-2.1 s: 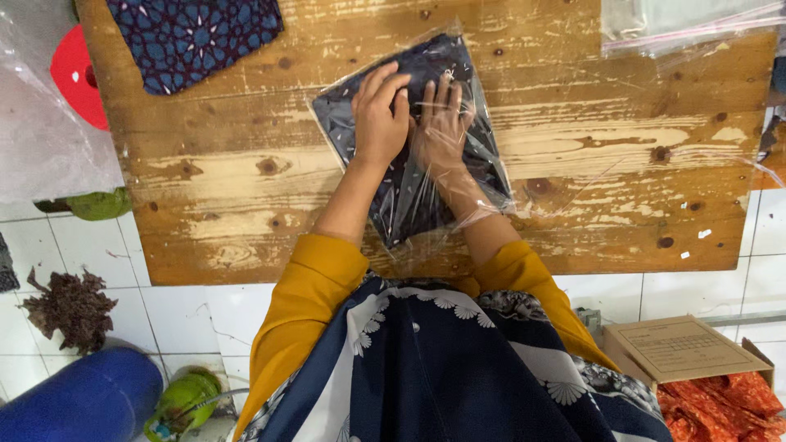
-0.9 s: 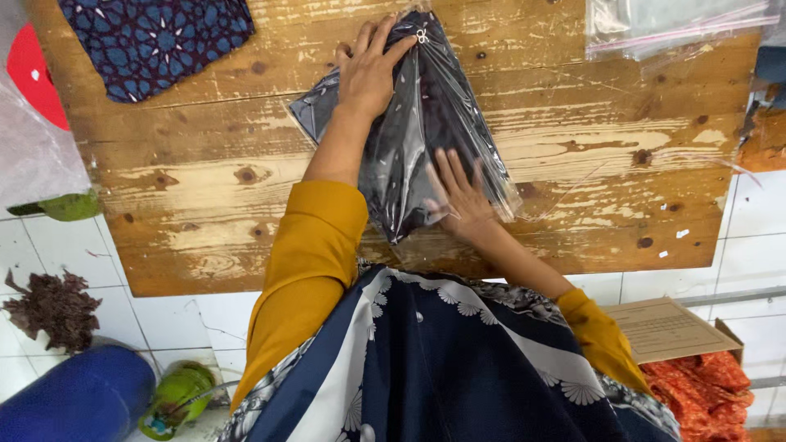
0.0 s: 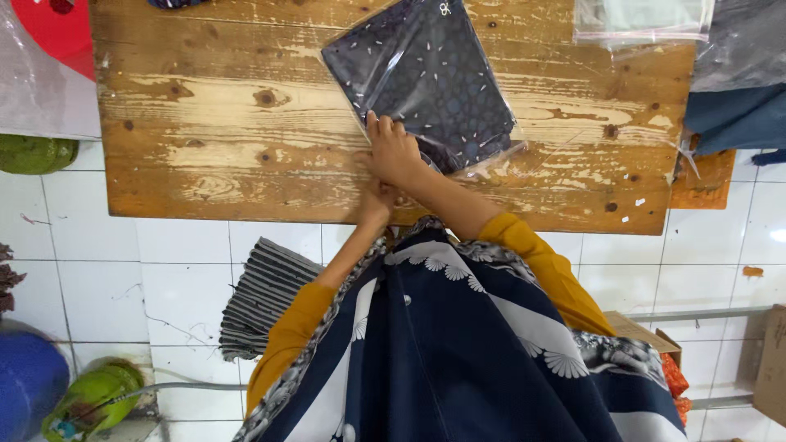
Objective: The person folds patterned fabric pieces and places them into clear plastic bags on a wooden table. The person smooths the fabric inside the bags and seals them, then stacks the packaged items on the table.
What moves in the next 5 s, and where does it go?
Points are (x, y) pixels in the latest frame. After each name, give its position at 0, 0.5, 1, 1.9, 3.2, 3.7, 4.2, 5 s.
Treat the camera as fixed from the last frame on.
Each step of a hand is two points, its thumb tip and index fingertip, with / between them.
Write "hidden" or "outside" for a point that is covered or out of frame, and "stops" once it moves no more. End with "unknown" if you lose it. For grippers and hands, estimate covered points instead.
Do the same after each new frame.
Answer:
navy fabric in clear plastic bag: (420, 86) (397, 75) (336, 106) (341, 105) (337, 143) (320, 136) (309, 139) (320, 133)
left hand: (402, 187)/(398, 181) (356, 166)/(364, 158) (310, 187)/(278, 168) (332, 194)/(329, 185) (317, 225)/(313, 210) (307, 213)/(307, 203) (308, 215)/(306, 208) (305, 214)/(310, 214)
right hand: (373, 151)/(377, 111) (424, 75)/(419, 51) (423, 110)/(422, 76) (330, 161)/(325, 130) (331, 241)/(325, 232) (316, 230)/(315, 229) (319, 231)/(314, 231) (357, 211)/(357, 213)

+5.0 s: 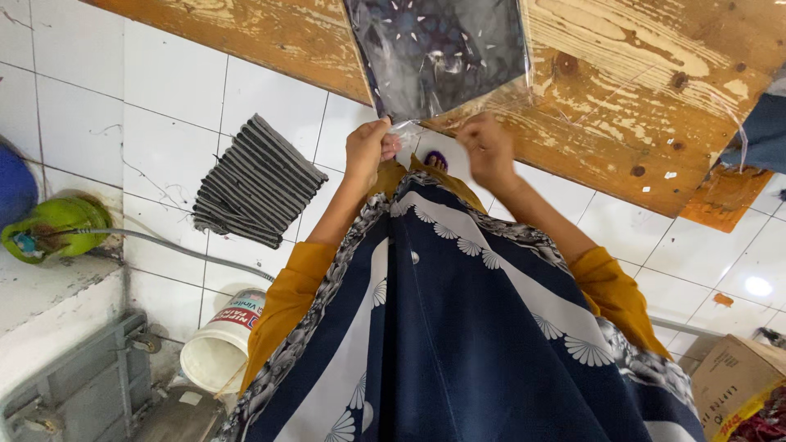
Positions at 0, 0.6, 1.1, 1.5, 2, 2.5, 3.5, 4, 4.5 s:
navy fabric in clear plastic bag: (438, 39) (438, 40) (440, 36) (438, 43) (439, 36) (420, 23) (418, 26) (420, 28) (415, 11)
thin pink adhesive backing strip: (473, 117) (452, 122) hidden hidden hidden (708, 18) stops
left hand: (385, 124)/(387, 126) (383, 134)/(390, 133) (389, 136)/(390, 135) (402, 156)/(386, 141) (394, 141)/(393, 135) (376, 137)/(375, 135) (367, 112)/(364, 115) (369, 111)/(371, 116) (342, 105)/(357, 105)
right hand: (456, 137)/(456, 138) (399, 141)/(396, 139) (601, 94)/(593, 89) (717, 71)/(720, 64) (519, 110)/(516, 84) (512, 81)/(509, 81) (505, 63)/(523, 59) (476, 104)/(496, 53) (404, 104)/(392, 67)

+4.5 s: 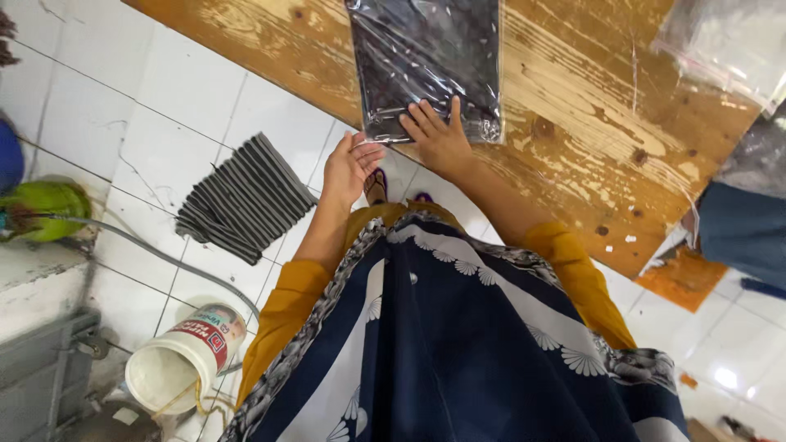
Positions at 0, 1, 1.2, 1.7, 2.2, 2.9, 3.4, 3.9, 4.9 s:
navy fabric in clear plastic bag: (426, 61) (442, 52) (449, 60) (460, 53) (468, 55) (426, 9) (440, 16) outside outside
left hand: (348, 135)/(361, 137) (404, 94)/(393, 56) (418, 101)/(413, 65) (419, 72)/(417, 38) (422, 44)/(424, 5) (392, 61)/(385, 78) (421, 71)/(403, 20) outside outside
right hand: (408, 142)/(400, 108) (494, 65)/(509, 26) (482, 73)/(500, 33) outside (580, 3)/outside (509, 36)/(522, 30) (525, 32)/(521, 11) outside outside

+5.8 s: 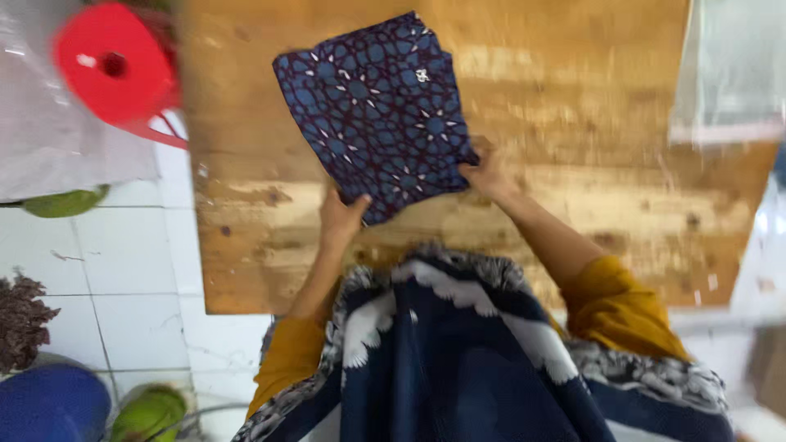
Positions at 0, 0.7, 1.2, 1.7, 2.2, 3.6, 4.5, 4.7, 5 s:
folded navy star-patterned fabric: (381, 117) (446, 215) (438, 203) (443, 198) (434, 191) (441, 207) (450, 216) (468, 198) (488, 219)
left hand: (366, 196)/(346, 181) (390, 185)/(371, 157) (455, 151)/(458, 129) (459, 147)/(458, 139) (370, 177)/(354, 172) (372, 185)/(349, 168) (396, 202)/(390, 178) (411, 198)/(402, 186) (413, 249)/(421, 261)
right hand: (461, 165)/(465, 148) (492, 165)/(504, 153) (480, 175)/(484, 171) (476, 162)/(485, 157) (465, 151)/(475, 144) (492, 160)/(506, 128) (508, 201)/(497, 168) (536, 190)/(532, 161) (561, 241)/(544, 236)

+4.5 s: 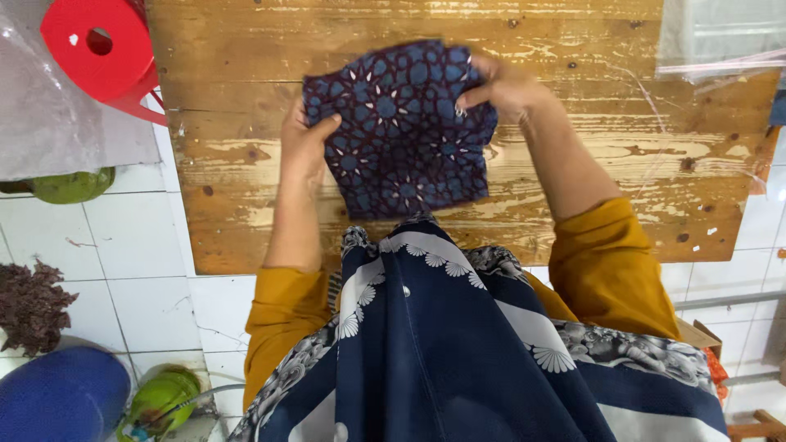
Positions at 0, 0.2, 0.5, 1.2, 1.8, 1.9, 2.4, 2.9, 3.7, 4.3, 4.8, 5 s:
folded navy star-patterned fabric: (399, 129) (407, 99) (424, 116) (411, 116) (416, 127) (416, 126) (423, 134) (404, 61) (406, 115) (410, 125) stops
left hand: (339, 119)/(329, 93) (339, 102)/(323, 86) (354, 163)/(361, 174) (448, 149)/(450, 143) (359, 117)/(327, 90) (354, 114)/(316, 88) (359, 118)/(351, 110) (329, 118)/(340, 107) (353, 78)/(358, 54) (341, 67)/(328, 48) (351, 96)/(353, 87) (344, 83)/(341, 73)
right hand: (461, 106)/(448, 70) (481, 81)/(474, 45) (515, 140)/(492, 132) (514, 152)/(510, 144) (464, 73)/(461, 42) (456, 64)/(456, 27) (463, 92)/(464, 66) (503, 86)/(490, 86) (453, 74)/(452, 62) (455, 65)/(459, 57) (460, 69)/(462, 64) (468, 75)/(467, 59)

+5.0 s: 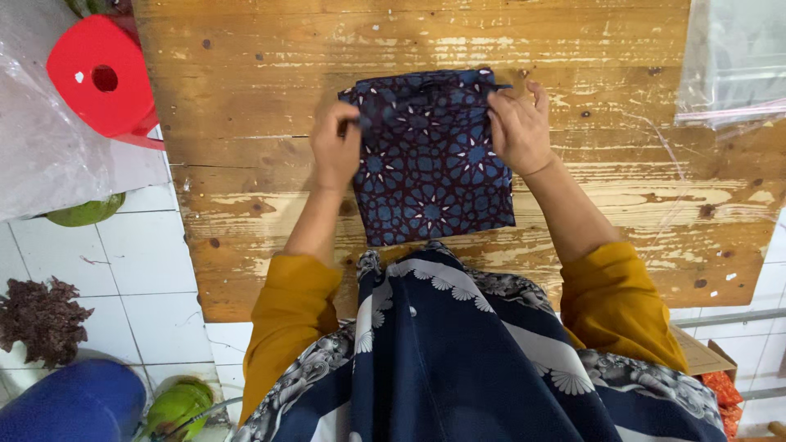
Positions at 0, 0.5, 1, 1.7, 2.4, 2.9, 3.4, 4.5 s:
folded navy star-patterned fabric: (430, 157) (429, 147) (429, 142) (429, 189) (426, 180) (450, 137) (454, 107) (411, 97)
empty clear plastic bag: (734, 59) (734, 59) (734, 59) (734, 59) (734, 59) (734, 59) (734, 59) (749, 10)
left hand: (358, 118)/(355, 110) (358, 65)/(345, 50) (380, 227)/(365, 226) (370, 228)/(346, 219) (370, 183)/(363, 167) (384, 129)/(378, 108) (428, 148)/(420, 112) (648, 78)/(636, 75)
right hand: (491, 110)/(490, 95) (491, 63)/(492, 46) (494, 198)/(513, 204) (500, 208)/(525, 185) (476, 174)/(485, 155) (504, 133)/(518, 97) (499, 148)/(518, 114) (719, 89)/(711, 92)

